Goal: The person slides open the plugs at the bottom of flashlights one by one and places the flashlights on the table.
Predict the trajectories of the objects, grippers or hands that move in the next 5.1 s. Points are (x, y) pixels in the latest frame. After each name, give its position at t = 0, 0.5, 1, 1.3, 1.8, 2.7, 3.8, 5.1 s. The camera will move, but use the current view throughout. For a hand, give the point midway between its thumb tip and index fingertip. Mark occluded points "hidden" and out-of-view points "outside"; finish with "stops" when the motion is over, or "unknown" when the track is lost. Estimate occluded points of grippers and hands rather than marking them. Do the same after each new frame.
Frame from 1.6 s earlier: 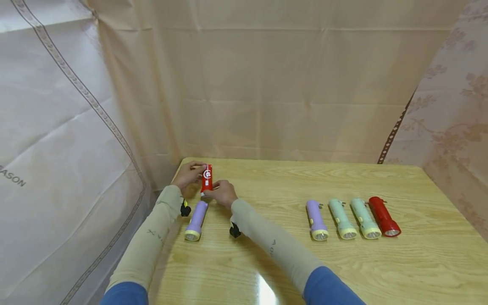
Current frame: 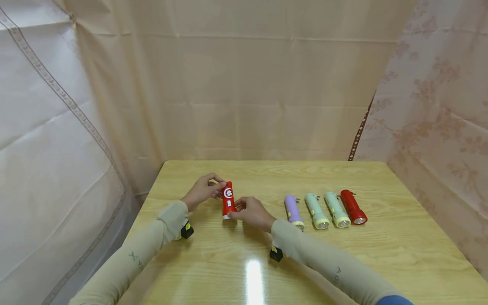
red flashlight with white logo: (229, 200) (238, 211) (242, 215) (241, 216) (241, 219) (242, 228) stops
left hand: (226, 183) (236, 195) (239, 200) (238, 201) (237, 201) (242, 220) stops
right hand: (231, 211) (241, 222) (244, 227) (244, 228) (244, 229) (241, 236) stops

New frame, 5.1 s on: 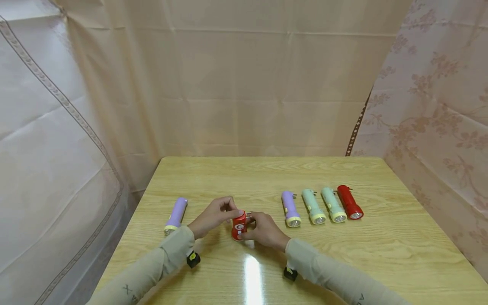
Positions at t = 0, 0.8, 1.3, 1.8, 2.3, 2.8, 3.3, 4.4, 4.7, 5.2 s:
red flashlight with white logo: (239, 226) (239, 226) (238, 224) (240, 219) (248, 214) (255, 212) (259, 211) (267, 209) stops
left hand: (239, 213) (237, 218) (237, 213) (239, 201) (246, 195) (252, 194) (256, 194) (263, 195) stops
right hand: (240, 230) (240, 230) (240, 233) (243, 229) (251, 226) (258, 226) (263, 224) (268, 219) stops

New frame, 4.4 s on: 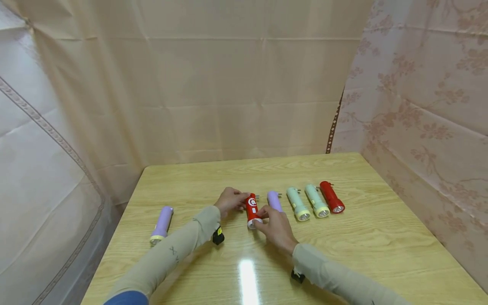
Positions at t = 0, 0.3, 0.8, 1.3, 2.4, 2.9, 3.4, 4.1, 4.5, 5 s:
left hand: (250, 197) (251, 198) (251, 199) (248, 199) (227, 208) (217, 212) (196, 203) (165, 199) (158, 201) (160, 205)
right hand: (255, 220) (256, 220) (256, 219) (255, 217) (238, 223) (229, 231) (222, 235) (204, 240) (193, 240) (178, 238)

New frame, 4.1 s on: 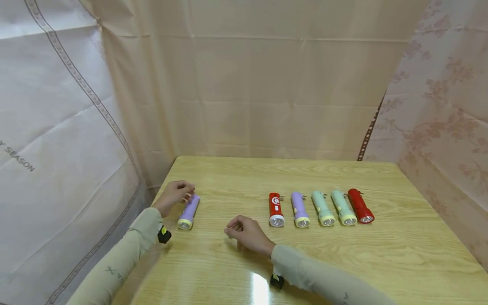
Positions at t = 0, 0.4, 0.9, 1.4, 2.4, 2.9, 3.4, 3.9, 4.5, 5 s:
purple flashlight with yellow rim: (189, 212) (189, 212) (189, 212) (189, 212) (189, 210) (189, 210) (195, 210) (211, 211) (233, 215) (239, 217)
left hand: (195, 187) (188, 188) (189, 192) (194, 191) (194, 195) (192, 195) (195, 194) (210, 195) (229, 199) (236, 200)
right hand: (227, 229) (217, 228) (204, 225) (195, 221) (188, 222) (188, 223) (194, 223) (212, 223) (234, 229) (240, 230)

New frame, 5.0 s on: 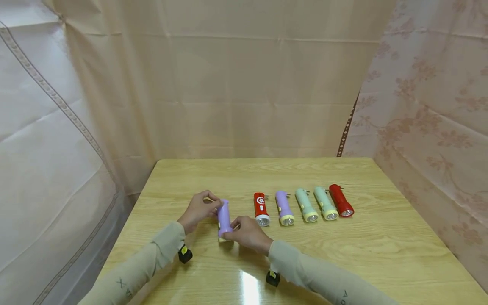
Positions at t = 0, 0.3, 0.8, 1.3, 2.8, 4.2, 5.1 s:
left hand: (221, 202) (221, 202) (225, 201) (226, 208) (223, 213) (225, 215) (223, 220)

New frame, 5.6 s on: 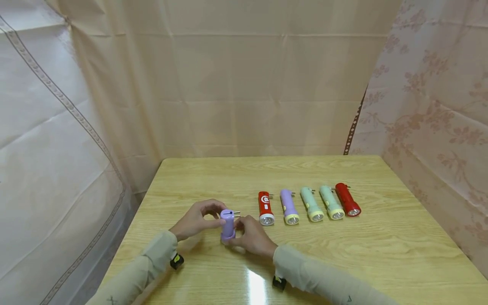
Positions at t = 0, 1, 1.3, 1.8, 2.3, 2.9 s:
purple flashlight with yellow rim: (228, 226) (231, 213) (234, 210) stops
left hand: (227, 217) (230, 195) (233, 192) (235, 190) (235, 193) (235, 196)
right hand: (228, 236) (234, 225) (237, 221) (238, 217) stops

